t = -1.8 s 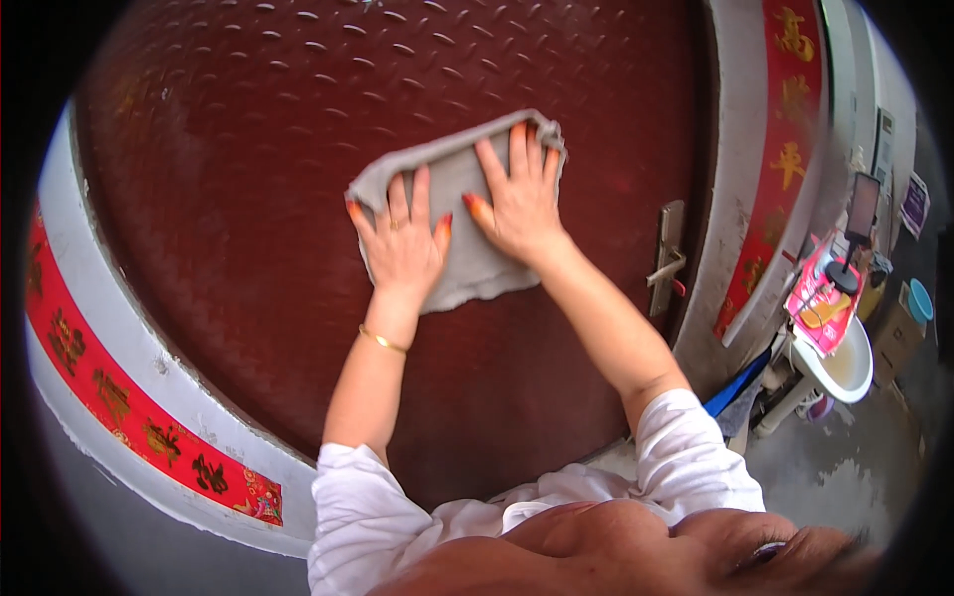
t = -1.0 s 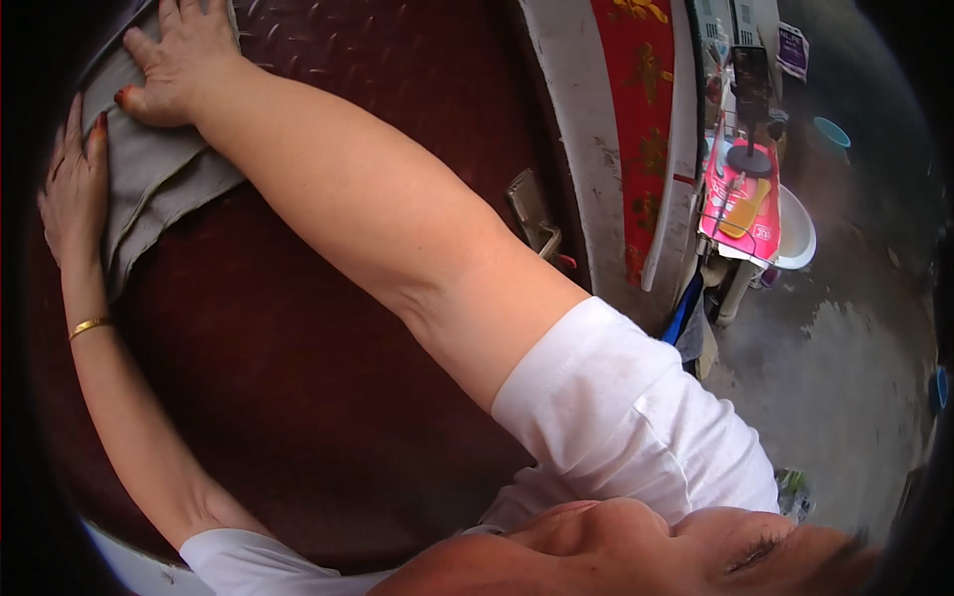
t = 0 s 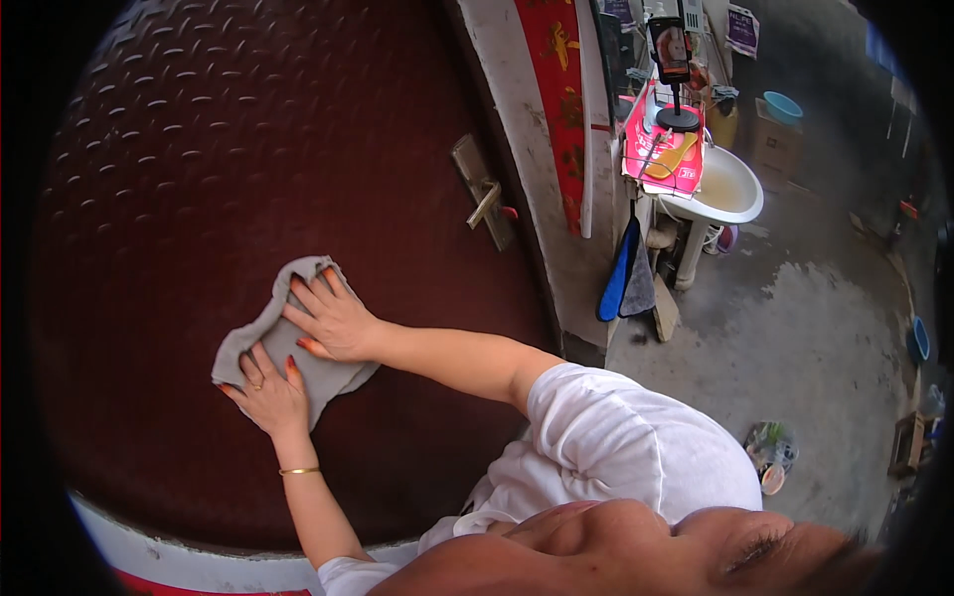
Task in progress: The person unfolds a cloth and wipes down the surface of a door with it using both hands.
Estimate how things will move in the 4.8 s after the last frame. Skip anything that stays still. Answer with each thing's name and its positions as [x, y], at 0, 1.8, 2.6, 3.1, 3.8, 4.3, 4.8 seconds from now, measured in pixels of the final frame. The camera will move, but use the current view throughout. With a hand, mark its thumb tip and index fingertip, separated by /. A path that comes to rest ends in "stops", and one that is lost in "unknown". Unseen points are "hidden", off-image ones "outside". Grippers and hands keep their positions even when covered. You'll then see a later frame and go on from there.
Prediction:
gray cloth: [292, 346] [123, 303] [270, 400] [268, 397] [183, 139] [198, 160] [214, 181]
right hand: [304, 345]/[285, 307] [96, 285]/[79, 235] [281, 397]/[255, 371] [271, 395]/[240, 362] [154, 113]/[153, 60] unknown

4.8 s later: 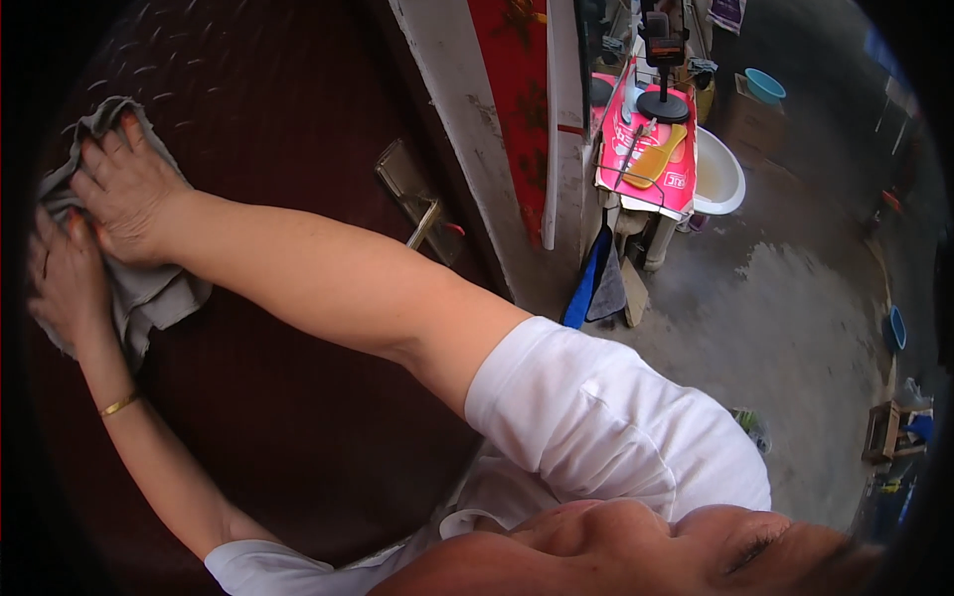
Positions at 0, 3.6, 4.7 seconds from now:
gray cloth: [116, 253] hidden [159, 201]
right hand: [95, 212]/[91, 159] [676, 55]/[683, 21] [743, 17]/outside

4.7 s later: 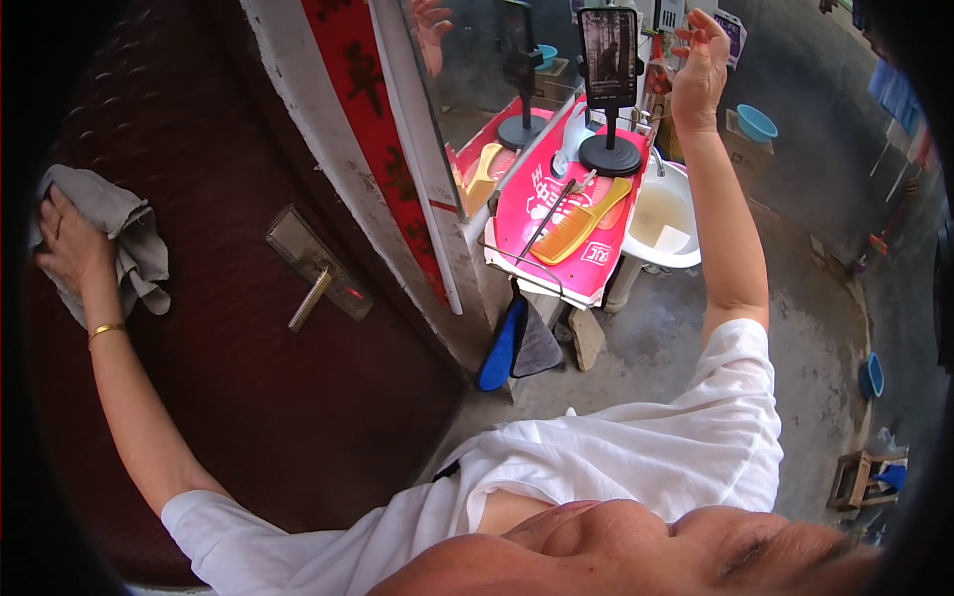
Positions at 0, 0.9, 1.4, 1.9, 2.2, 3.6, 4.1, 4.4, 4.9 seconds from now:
gray cloth: [104, 241] [100, 255] [70, 307] hidden hidden hidden hidden hidden hidden
right hand: [699, 36]/[695, 13] [100, 304]/[94, 256] unknown

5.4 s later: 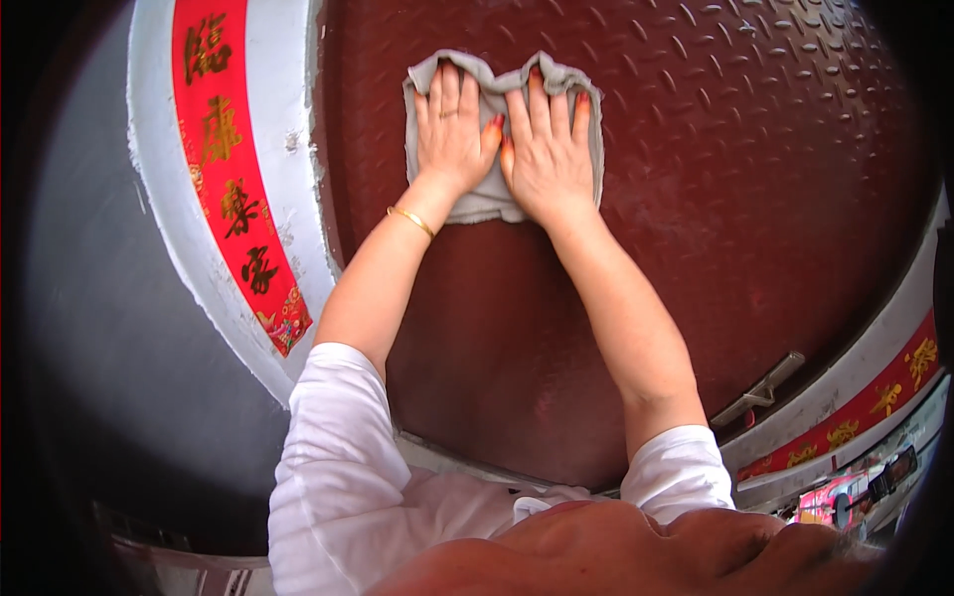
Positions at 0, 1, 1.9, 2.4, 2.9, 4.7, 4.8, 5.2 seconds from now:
gray cloth: [501, 137] [469, 114] [491, 9] [436, 86] [412, 217] hidden [608, 210] [588, 276]
left hand: [499, 121]/[470, 74] [469, 85]/[435, 42] outside outside [411, 211]/[384, 179] unknown
right hand: [509, 141]/[518, 91] [481, 108]/[477, 60] unknown

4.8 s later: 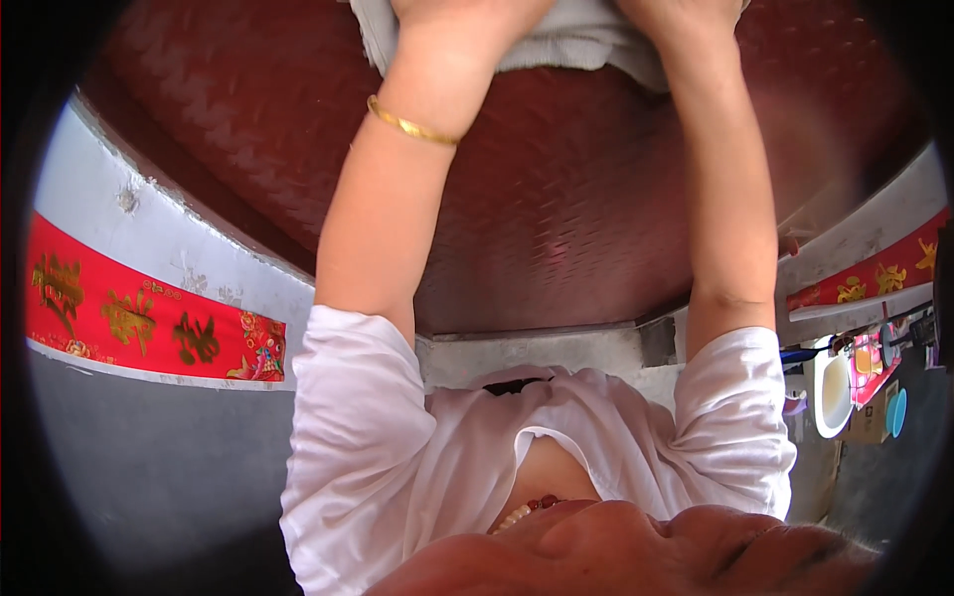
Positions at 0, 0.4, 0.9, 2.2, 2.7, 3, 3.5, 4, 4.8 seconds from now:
gray cloth: [559, 33] [558, 128] [536, 266] hidden [757, 132] [729, 159] [656, 253] [666, 228] [785, 132]
left hand: outside [556, 146]/[539, 90] [530, 276]/[530, 247] unknown

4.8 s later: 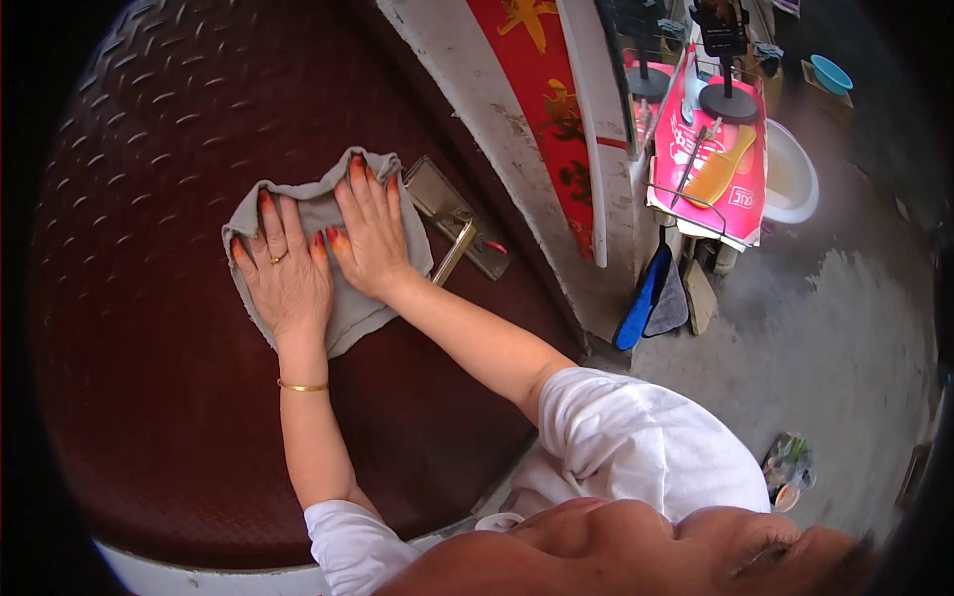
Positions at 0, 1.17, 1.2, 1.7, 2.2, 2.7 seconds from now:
gray cloth: [328, 250] [408, 356] [400, 354] [256, 220] [237, 104] [280, 114]
left hand: [312, 237]/[283, 195] [404, 369]/[376, 350] [396, 365]/[363, 346] [223, 207]/[174, 189] [189, 77]/[145, 72] [245, 94]/[206, 68]
right hand: [336, 235]/[341, 180] [412, 370]/[399, 340] [404, 366]/[390, 336] [231, 209]/[218, 149] [193, 73]/[179, 28] [249, 83]/[247, 23]

